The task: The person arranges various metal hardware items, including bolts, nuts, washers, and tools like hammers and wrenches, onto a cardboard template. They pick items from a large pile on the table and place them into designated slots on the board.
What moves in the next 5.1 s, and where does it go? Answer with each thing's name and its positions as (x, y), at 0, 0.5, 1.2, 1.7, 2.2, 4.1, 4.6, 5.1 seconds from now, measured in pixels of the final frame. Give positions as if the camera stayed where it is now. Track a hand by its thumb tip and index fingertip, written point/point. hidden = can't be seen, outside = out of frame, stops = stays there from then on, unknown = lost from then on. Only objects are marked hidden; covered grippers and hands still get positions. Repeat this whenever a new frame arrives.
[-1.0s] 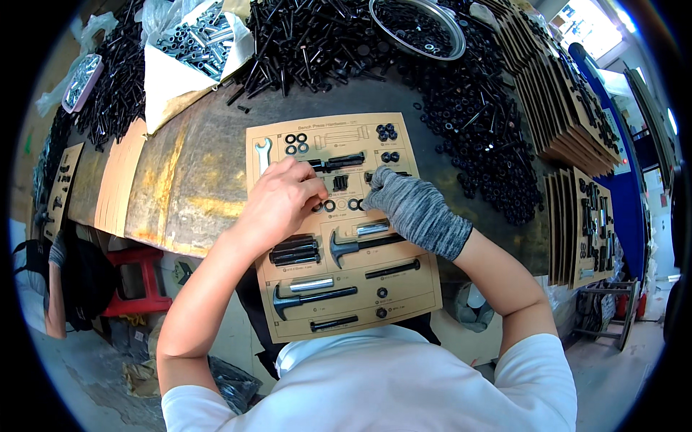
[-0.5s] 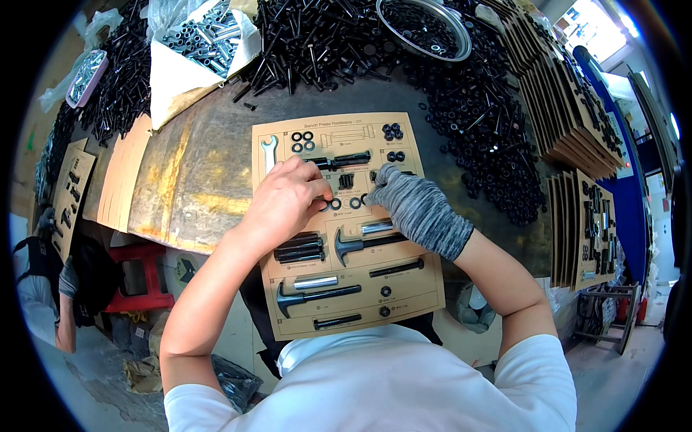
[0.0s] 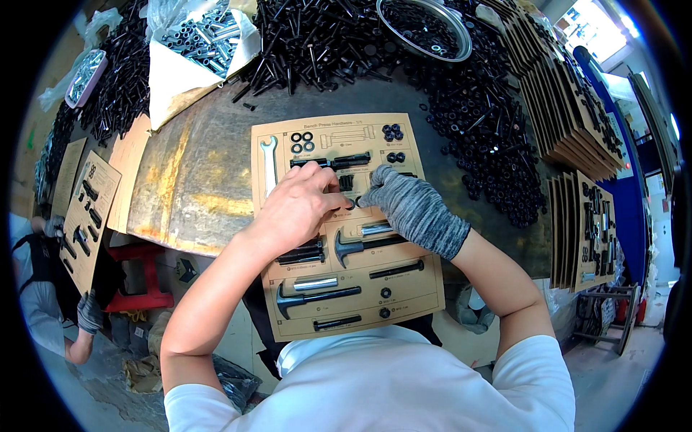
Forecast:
cardboard template filled with hardware: (346, 229) (346, 229) (346, 229) (346, 229) (346, 229) (357, 214) (461, 231) (581, 241)
long black bolt: hidden hidden hidden hidden (358, 123) (634, 231) stops
long black bolt: hidden hidden hidden hidden (371, 107) (638, 231) stops
left hand: (328, 213)/(343, 204) (320, 201)/(334, 192) (356, 90)/(365, 85) (386, 60)/(392, 52) (344, 126)/(340, 114) (256, 280)/(262, 273) (354, 244)/(371, 239) (580, 183)/(577, 185)
right hand: (380, 208)/(366, 200) (411, 93)/(403, 82) (424, 76)/(421, 73) (424, 80)/(424, 72) (384, 111)/(384, 97) (450, 200)/(442, 186) (557, 264)/(550, 240) (618, 298)/(616, 282)

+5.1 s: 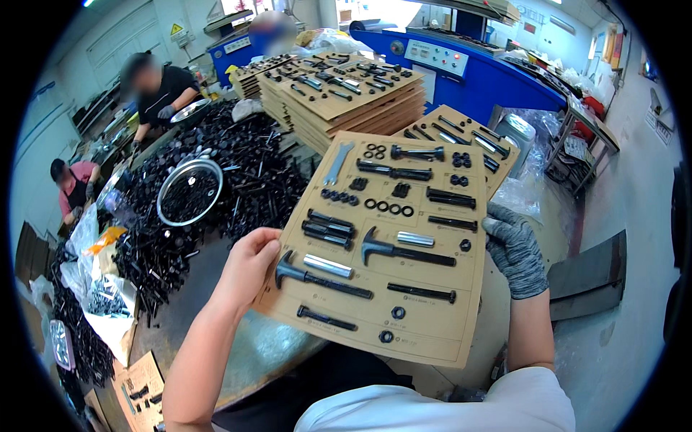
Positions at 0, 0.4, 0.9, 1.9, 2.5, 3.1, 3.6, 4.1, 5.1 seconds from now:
cardboard template filled with hardware: (384, 238) (444, 165) (456, 152) (456, 161) stops
partly filled cardboard template: (141, 397) (141, 397) (141, 397) (141, 397) (141, 397) (173, 417) (178, 425) (204, 399) (218, 347)
left hand: (279, 240)/(289, 237) (368, 134)/(376, 134) (391, 120)/(400, 120) (331, 158)/(335, 154) (148, 335)/(146, 327) (128, 415)/(131, 417) (127, 421)/(136, 426) (150, 408)/(158, 413) (163, 370)/(166, 373)
right hand: (489, 222)/(478, 206) (518, 174)/(512, 164) (515, 165)/(511, 158) (520, 173)/(523, 165) (256, 334)/(249, 325) (180, 417)/(171, 399) (176, 426)/(167, 411) (209, 390)/(209, 369) (280, 320)/(278, 312)

